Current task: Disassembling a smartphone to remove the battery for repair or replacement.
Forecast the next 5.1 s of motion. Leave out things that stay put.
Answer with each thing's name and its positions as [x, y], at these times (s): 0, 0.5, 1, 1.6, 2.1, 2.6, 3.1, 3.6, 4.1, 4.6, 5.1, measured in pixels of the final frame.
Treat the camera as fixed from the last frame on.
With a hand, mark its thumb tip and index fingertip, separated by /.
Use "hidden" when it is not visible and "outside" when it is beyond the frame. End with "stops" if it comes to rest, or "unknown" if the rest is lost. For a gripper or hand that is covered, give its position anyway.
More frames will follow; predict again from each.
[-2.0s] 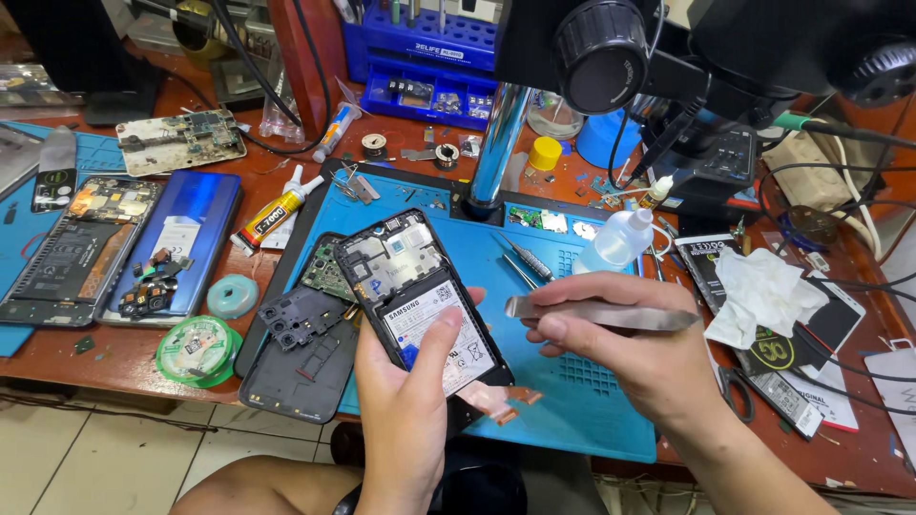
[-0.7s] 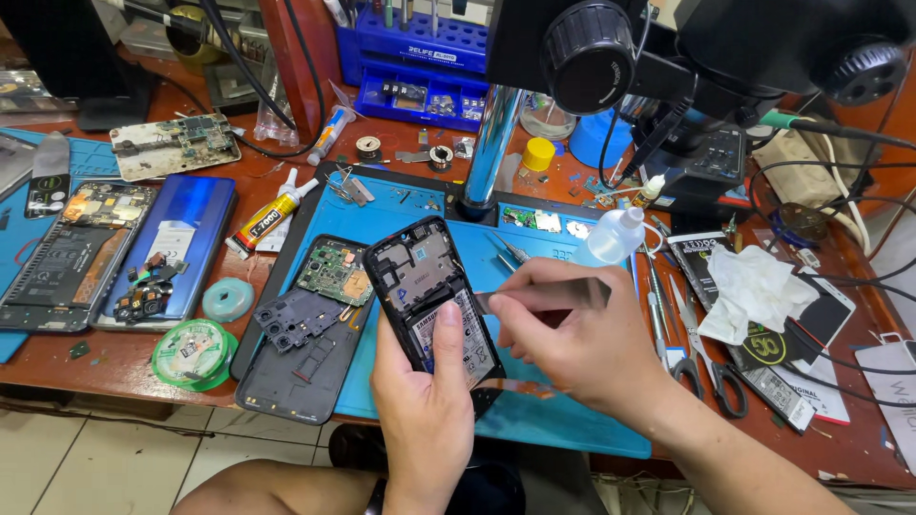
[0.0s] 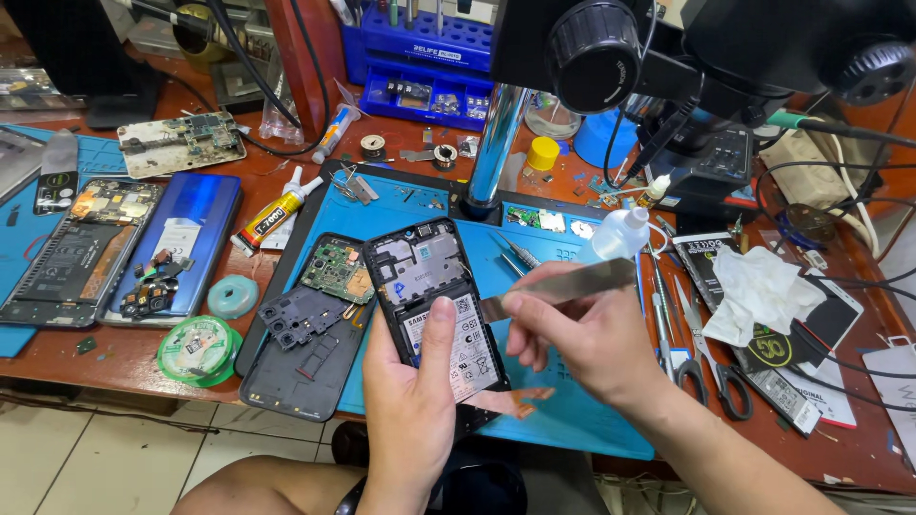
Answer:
flat metal pry tool: [558, 289] [557, 294] [547, 295] [568, 343] [546, 305] [542, 307] [536, 310] [569, 322] [556, 290] [531, 288] [542, 282]
left hand: [442, 301]/[443, 284] [434, 302]/[436, 276] [431, 298]/[435, 280] [444, 300]/[445, 280] [420, 286]/[428, 269] [421, 286]/[434, 272] [417, 286]/[430, 267] [440, 296]/[443, 274] [439, 304]/[434, 282] [409, 285]/[440, 280] [414, 285]/[435, 282]
right hand: [504, 298]/[501, 313] [506, 303]/[504, 322] [502, 303]/[498, 311] [510, 327]/[509, 374] [496, 313]/[499, 330] [494, 315]/[499, 332] [491, 315]/[495, 336] [511, 323]/[512, 361] [495, 294]/[493, 321] [485, 296]/[496, 326] [486, 296]/[498, 310]

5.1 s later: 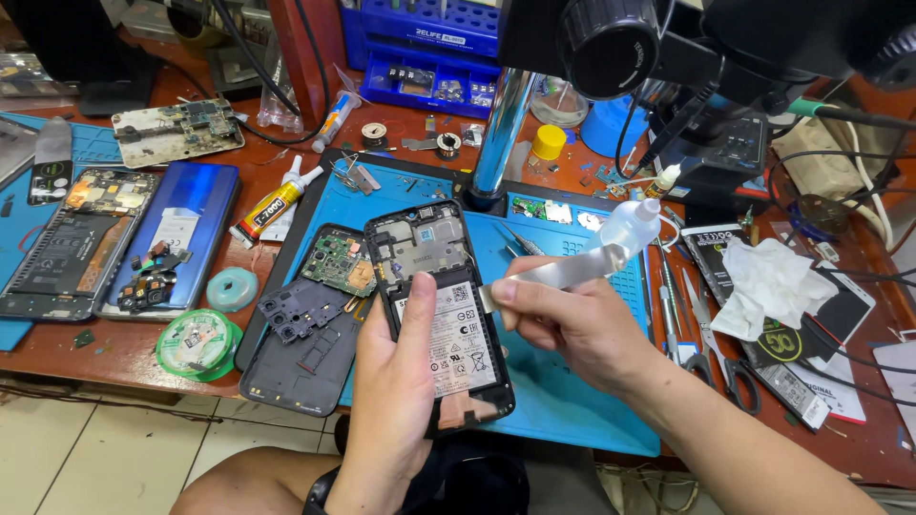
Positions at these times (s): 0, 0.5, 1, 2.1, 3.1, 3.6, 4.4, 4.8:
opened Samsung phone with battery: [438, 313] [439, 309] [371, 294] [419, 309] [429, 310] [435, 313] stops
flat metal pry tool: [554, 276] [549, 268] [470, 273] [513, 262] [524, 262] [534, 267] stops
pile of black packets with crumpled white tissue: [767, 289] [767, 289] [767, 289] [767, 289] [761, 263] [750, 304] [761, 316] [773, 327]
left hand: [422, 278]/[443, 275] [437, 279]/[446, 262] [377, 271]/[390, 279] [360, 272]/[411, 263] [344, 266]/[423, 249] [346, 275]/[423, 252] [350, 270]/[420, 250] [352, 271]/[428, 253]
right hand: [496, 290]/[508, 305] [525, 321]/[513, 353] [817, 298]/[820, 306] [790, 301]/[827, 258] [733, 256]/[762, 236] [673, 228]/[708, 239] [682, 212]/[749, 244] [694, 221]/[743, 235]

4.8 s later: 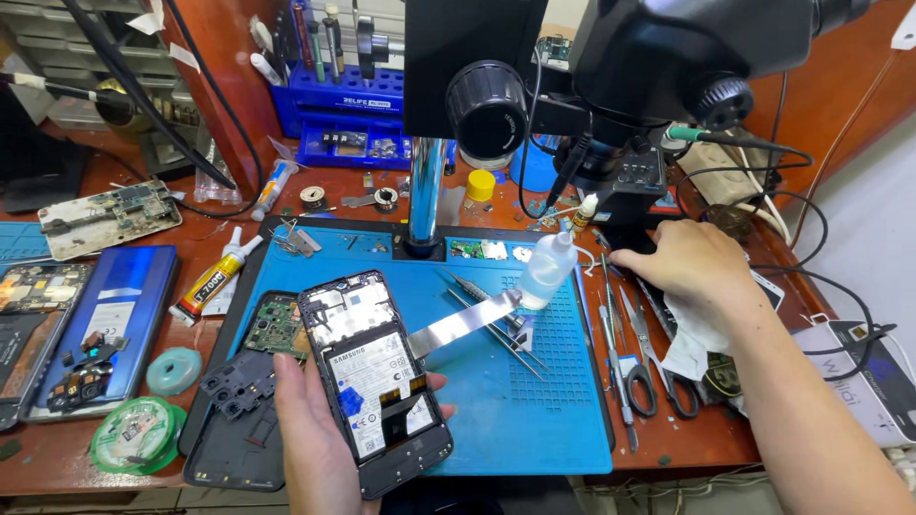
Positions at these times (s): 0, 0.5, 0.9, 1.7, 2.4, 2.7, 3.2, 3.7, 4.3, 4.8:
flat metal pry tool: [465, 322] [463, 322] [461, 324] [465, 321] [464, 322] [465, 322] [467, 321] [433, 344] hidden hidden
black Plus Glass plastic card: hidden [639, 235] [671, 233] [689, 244] [631, 243] [632, 234] [742, 241] [474, 250] [460, 281] [475, 297]
pile of black packets with crumpled white tissue: [697, 338] [727, 349] [733, 356] [725, 369] [683, 336] stops
left hand: [280, 356]/[363, 320] [280, 353]/[367, 316] [290, 351]/[388, 325] [301, 348]/[399, 330] [297, 348]/[382, 323] [295, 350]/[394, 330] [304, 349]/[400, 334] [310, 353]/[395, 336] [312, 355]/[395, 336] [326, 355]/[402, 339]
right hand: [610, 252]/[656, 257] [642, 275]/[656, 224] [681, 277]/[695, 198] [687, 258]/[681, 198] [656, 226]/[668, 235] [647, 226]/[642, 222] [745, 260]/[798, 223] [498, 300]/[502, 287] [460, 317]/[454, 294] [464, 322]/[461, 317]

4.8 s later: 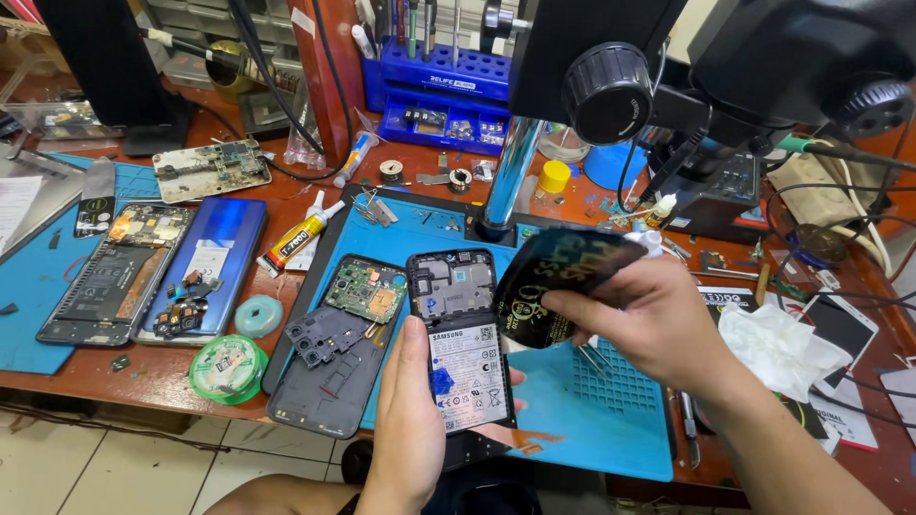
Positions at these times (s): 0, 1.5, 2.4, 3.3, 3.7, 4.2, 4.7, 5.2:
black Plus Glass plastic card: [563, 283] [486, 245] [487, 244] [492, 244] [505, 251] [521, 257] [528, 265] [565, 307]
left hand: [412, 319]/[480, 315] [419, 311]/[481, 325] [415, 309]/[483, 321] [419, 304]/[496, 321] [420, 312]/[511, 344] [420, 314]/[491, 325] [419, 315]/[491, 329] [418, 316]/[499, 343]
right hand: [549, 307]/[544, 301] [497, 299]/[529, 323] [534, 345]/[573, 379] [567, 359]/[582, 370] [544, 292]/[560, 321] [514, 317]/[546, 360] [513, 325]/[536, 364] [528, 337]/[524, 348]

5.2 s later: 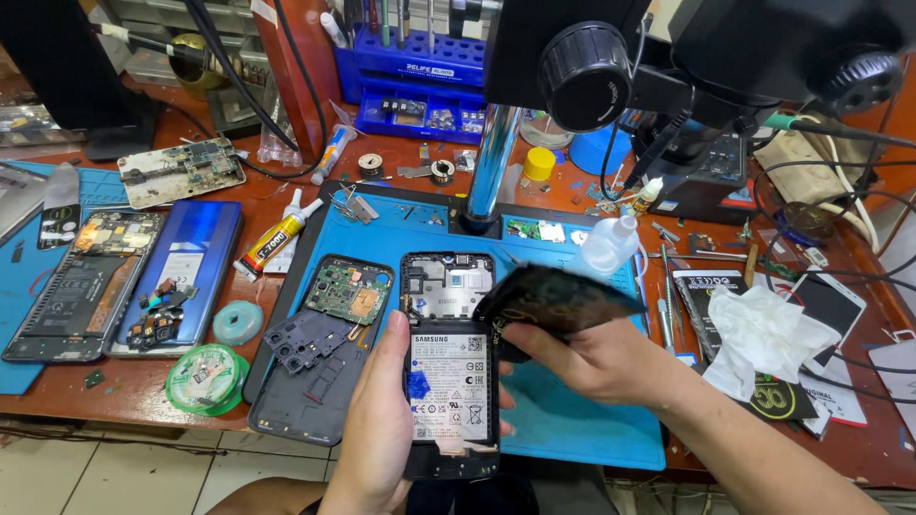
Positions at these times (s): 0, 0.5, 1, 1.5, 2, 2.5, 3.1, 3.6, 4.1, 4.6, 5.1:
opened Samsung phone with battery: [449, 365] [457, 367] [448, 365] [444, 359] [445, 348] [442, 348] [441, 344] [448, 347] [455, 360] [446, 356] [446, 359]
black Plus Glass plastic card: [551, 300] [528, 273] [531, 263] [541, 272] [580, 260] [563, 265] [565, 280] [553, 275] [546, 270] [537, 263] [535, 266]
left hand: [399, 317]/[485, 339] [413, 310]/[489, 334] [398, 315]/[477, 329] [392, 312]/[444, 304] [392, 306]/[465, 308] [387, 314]/[450, 304] [391, 304]/[468, 307] [406, 302]/[485, 314] [404, 310]/[486, 329] [396, 306]/[476, 323] [400, 310]/[464, 313]
right hand: [514, 333]/[511, 344] [500, 322]/[529, 347] [490, 323]/[500, 346] [479, 345]/[507, 366] [521, 318]/[552, 367] [509, 315]/[533, 344] [500, 331]/[522, 362] [498, 324]/[525, 354] [501, 335]/[526, 358] [505, 335]/[535, 367] [499, 336]/[515, 357]

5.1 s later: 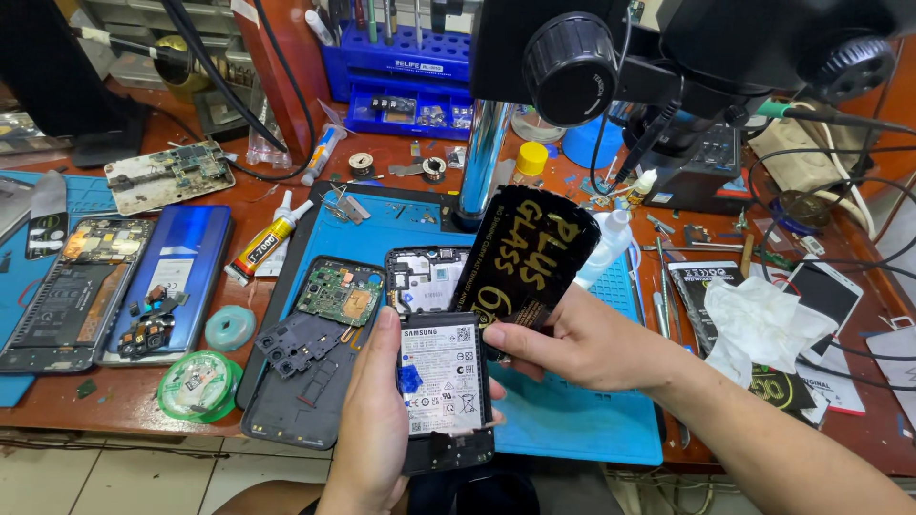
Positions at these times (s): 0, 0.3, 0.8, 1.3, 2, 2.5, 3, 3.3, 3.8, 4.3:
black Plus Glass plastic card: [525, 265] [526, 270] [539, 272] [537, 296] [543, 295] [548, 311] [541, 314] [536, 313] [552, 291] [548, 315]
left hand: [390, 313]/[455, 313] [385, 312]/[461, 322] [382, 309]/[455, 305] [376, 312]/[446, 310] [381, 317]/[457, 323] [375, 305]/[434, 298] [380, 307]/[458, 307] [383, 307]/[462, 311] [385, 305]/[467, 309] [366, 312]/[429, 301]
right hand: [490, 337]/[507, 357] [483, 333]/[510, 366] [492, 311]/[487, 325] [481, 330]/[489, 350] [499, 324]/[495, 346] [489, 321]/[485, 346] [485, 325]/[503, 346] [481, 317]/[473, 331] [489, 325]/[514, 345] [475, 345]/[463, 327]

